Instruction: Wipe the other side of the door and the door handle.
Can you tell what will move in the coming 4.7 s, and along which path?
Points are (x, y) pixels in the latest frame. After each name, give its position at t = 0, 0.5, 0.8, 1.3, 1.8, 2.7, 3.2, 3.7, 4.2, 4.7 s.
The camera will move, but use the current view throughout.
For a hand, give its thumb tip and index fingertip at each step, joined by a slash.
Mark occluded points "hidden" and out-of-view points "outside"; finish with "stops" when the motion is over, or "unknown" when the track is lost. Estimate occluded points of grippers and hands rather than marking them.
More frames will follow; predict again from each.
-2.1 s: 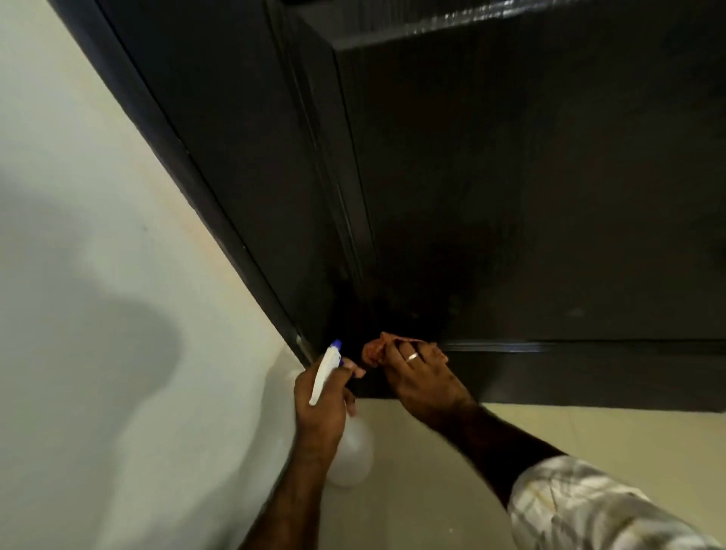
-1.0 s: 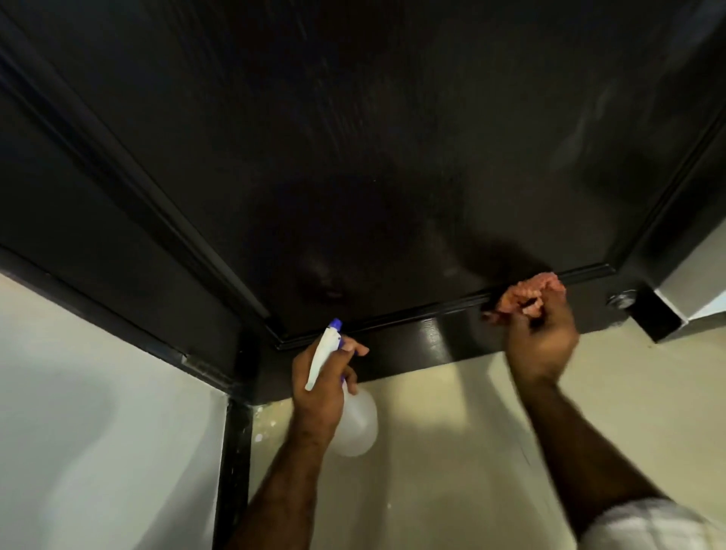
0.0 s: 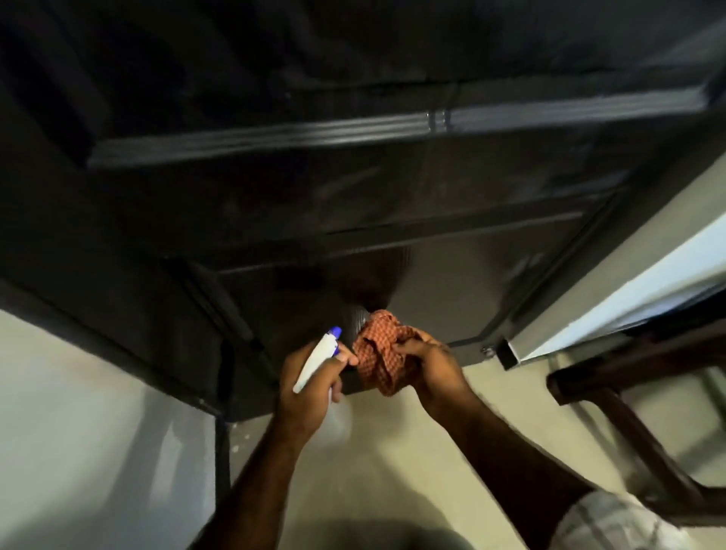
white spray bottle with blue nozzle: (322, 388) (358, 376) (417, 385) outside hidden hidden hidden hidden hidden hidden
orange checkered cloth: (383, 352) (440, 311) (451, 315) (677, 271) outside outside outside hidden hidden hidden
dark wooden door with silver knob: (352, 159) (352, 159) (352, 159) (352, 159) (352, 159) outside hidden hidden hidden hidden
left hand: (343, 355)/(347, 358) (379, 328)/(385, 334) (421, 336)/(437, 336) (708, 205)/outside unknown
right hand: (398, 351)/(388, 337) (459, 316)/(449, 298) (475, 305)/(449, 299) outside/(644, 249) outside outside outside unknown

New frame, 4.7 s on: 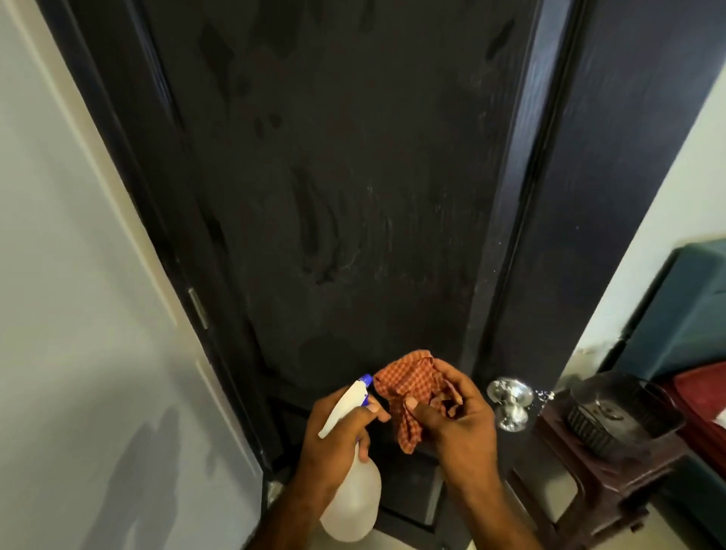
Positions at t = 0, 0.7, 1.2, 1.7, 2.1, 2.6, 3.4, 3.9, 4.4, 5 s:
white spray bottle with blue nozzle: (352, 467) (284, 323) (268, 299) (260, 283) (260, 266) (272, 249) (248, 188) (251, 134) (250, 112) (183, 62)
orange checkered cloth: (414, 391) (379, 247) (395, 219) (387, 203) (365, 231) (365, 139) (327, 53) (329, 71) (319, 7) outside
left hand: (368, 408)/(381, 418) (303, 288)/(312, 295) (282, 264)/(294, 273) (269, 242)/(281, 250) (265, 219)/(279, 230) (274, 195)/(287, 203) (246, 110)/(264, 126) (243, 35)/(265, 58) (244, 6)/(268, 32) outside
right hand: (411, 403)/(431, 364) (377, 264)/(374, 235) (391, 230)/(391, 203) (384, 219)/(381, 183) (373, 249)/(351, 222) (382, 159)/(358, 128) (318, 114)/(307, 62) (337, 118)/(304, 86) (336, 53)/(299, 25) outside

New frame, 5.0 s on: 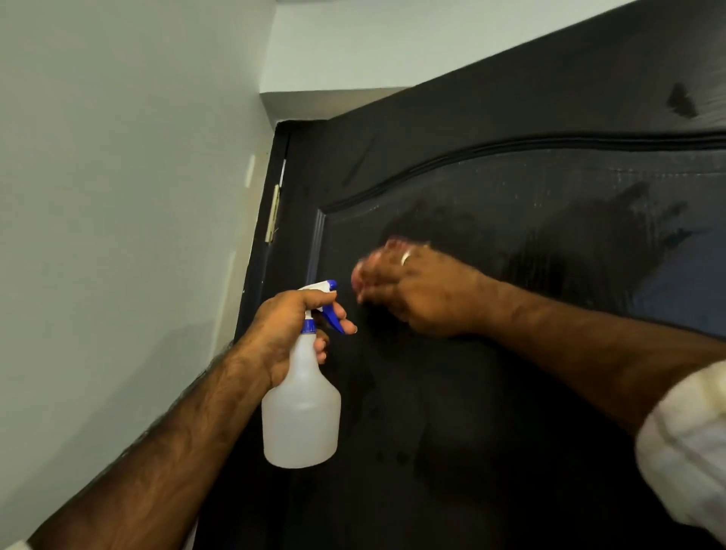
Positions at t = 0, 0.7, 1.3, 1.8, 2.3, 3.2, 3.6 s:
white spray bottle with blue nozzle: (302, 388) (350, 305) (478, 264) (423, 264) (347, 297) (438, 251) (442, 258)
orange checkered cloth: (377, 263) (415, 174) (696, 152) (523, 153) (382, 192) (578, 135) (462, 127)
left hand: (331, 298)/(345, 317) (378, 236)/(387, 249) (523, 180)/(532, 208) (460, 189)/(471, 207) (370, 233)/(382, 244) (473, 181)/(488, 195) (468, 189)/(483, 201)
right hand: (390, 294)/(362, 274) (416, 172)/(407, 160) (712, 154)/(698, 145) (526, 151)/(520, 144) (379, 184)/(382, 165) (592, 140)/(595, 120) (473, 123)/(468, 111)

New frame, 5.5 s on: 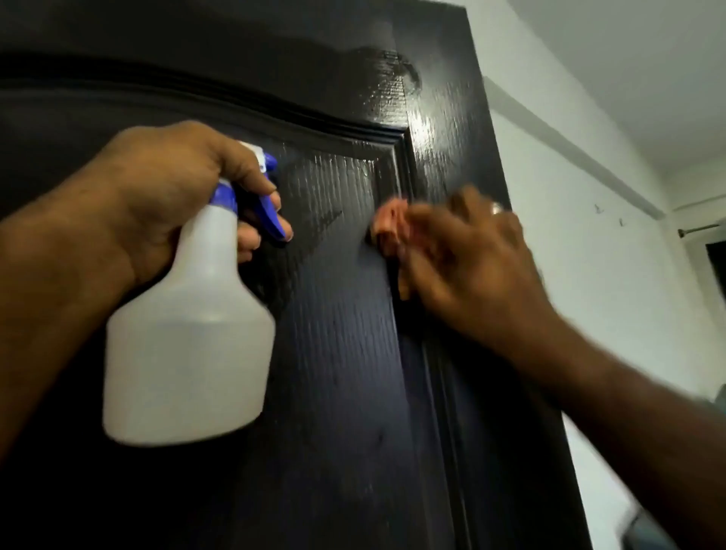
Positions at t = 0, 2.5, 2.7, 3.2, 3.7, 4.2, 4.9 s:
white spray bottle with blue nozzle: (198, 318) outside outside outside outside outside outside
orange checkered cloth: (395, 236) outside (345, 432) outside outside outside outside
left hand: (292, 179)/(298, 204) (110, 516)/(139, 509) outside outside outside outside outside
right hand: (406, 247)/(406, 207) outside (374, 468)/(346, 425) outside outside outside outside

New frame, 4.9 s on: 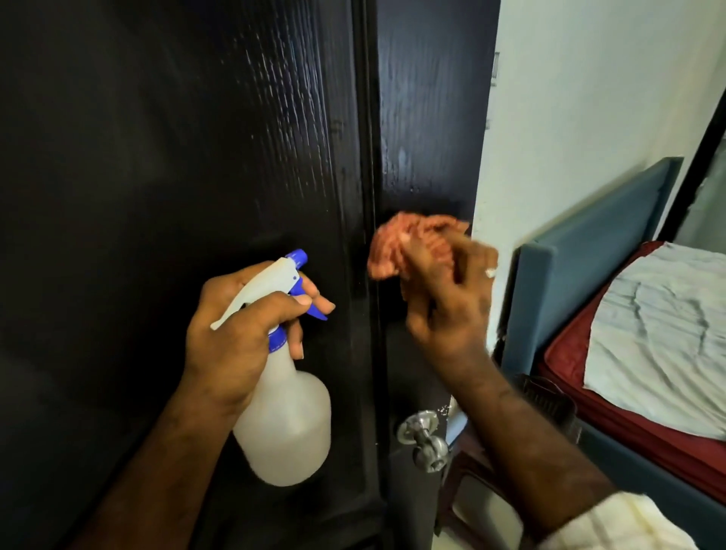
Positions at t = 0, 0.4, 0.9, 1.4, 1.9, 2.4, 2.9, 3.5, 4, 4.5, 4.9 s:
white spray bottle with blue nozzle: (281, 388) (273, 406) (248, 420) (269, 465) (266, 483) (282, 508) outside outside outside outside (312, 529)
orange checkered cloth: (411, 245) (440, 233) (362, 239) (350, 458) (362, 465) (374, 496) (456, 501) (507, 506) (489, 527) (417, 423) (418, 426)
dark wooden door with silver knob: (227, 227) (227, 227) (227, 227) (227, 227) (227, 227) (227, 227) (227, 227) (227, 227) (227, 227) (284, 347) (232, 345)
left hand: (296, 294)/(313, 296) (298, 316)/(303, 318) (268, 325)/(283, 327) (291, 372)/(305, 374) (294, 394)/(300, 398) (302, 432)/(315, 430) (395, 495)/(397, 501) outside/(481, 549) (462, 545)/(456, 545) (367, 504)/(359, 501) (356, 472)/(359, 483)
right hand: (418, 277)/(411, 236) (447, 259)/(453, 225) (369, 255)/(380, 219) (349, 458)/(355, 436) (374, 471)/(377, 444) (384, 487)/(380, 469) (482, 465)/(447, 462) (533, 467)/(498, 470) (514, 483)/(481, 488) (419, 435)/(413, 425) (417, 423)/(422, 415)

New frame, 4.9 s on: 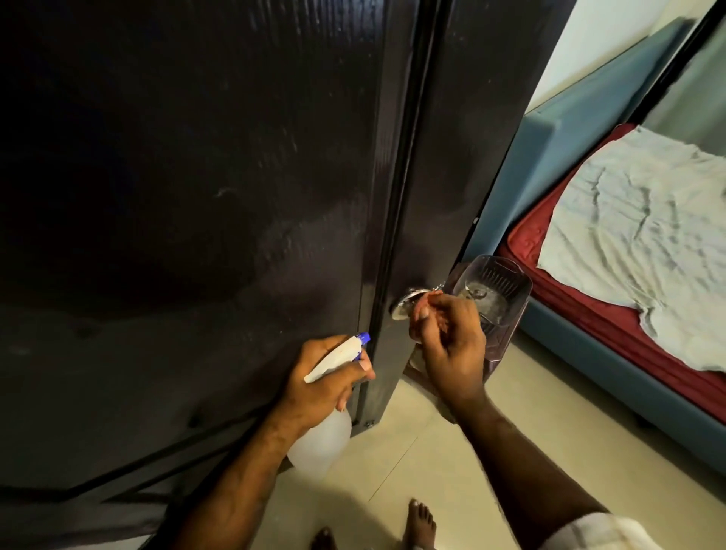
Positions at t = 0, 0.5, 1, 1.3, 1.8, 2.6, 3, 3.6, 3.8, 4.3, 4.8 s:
white spray bottle with blue nozzle: (324, 408) (340, 387) (353, 402) (344, 386) (338, 384) (343, 386) (349, 401) (350, 396) (351, 402) (351, 397) (364, 399)
orange checkered cloth: (425, 313) (422, 305) (428, 330) (428, 352) (417, 321) (430, 356) (437, 335) (439, 327) (448, 335) (436, 334) (437, 347)
dark wooden door with silver knob: (244, 238) (247, 238) (225, 231) (236, 227) (254, 225) (244, 232) (244, 231) (248, 225) (255, 229) (259, 228) (261, 221)
left hand: (367, 359)/(364, 365) (366, 337)/(372, 342) (385, 343)/(376, 351) (377, 335)/(377, 343) (377, 337)/(374, 346) (380, 333)/(384, 341) (392, 351)/(395, 359) (389, 349)/(392, 356) (391, 357)/(396, 363) (391, 353)/(396, 359) (404, 361)/(408, 366)
right hand: (426, 311)/(428, 303) (419, 321)/(416, 307) (445, 299)/(432, 299) (445, 311)/(420, 309) (405, 358)/(400, 337) (447, 334)/(439, 326) (440, 342)/(425, 308) (430, 338)/(427, 300) (437, 347)/(451, 308) (423, 341)/(426, 298) (438, 331)/(425, 305)

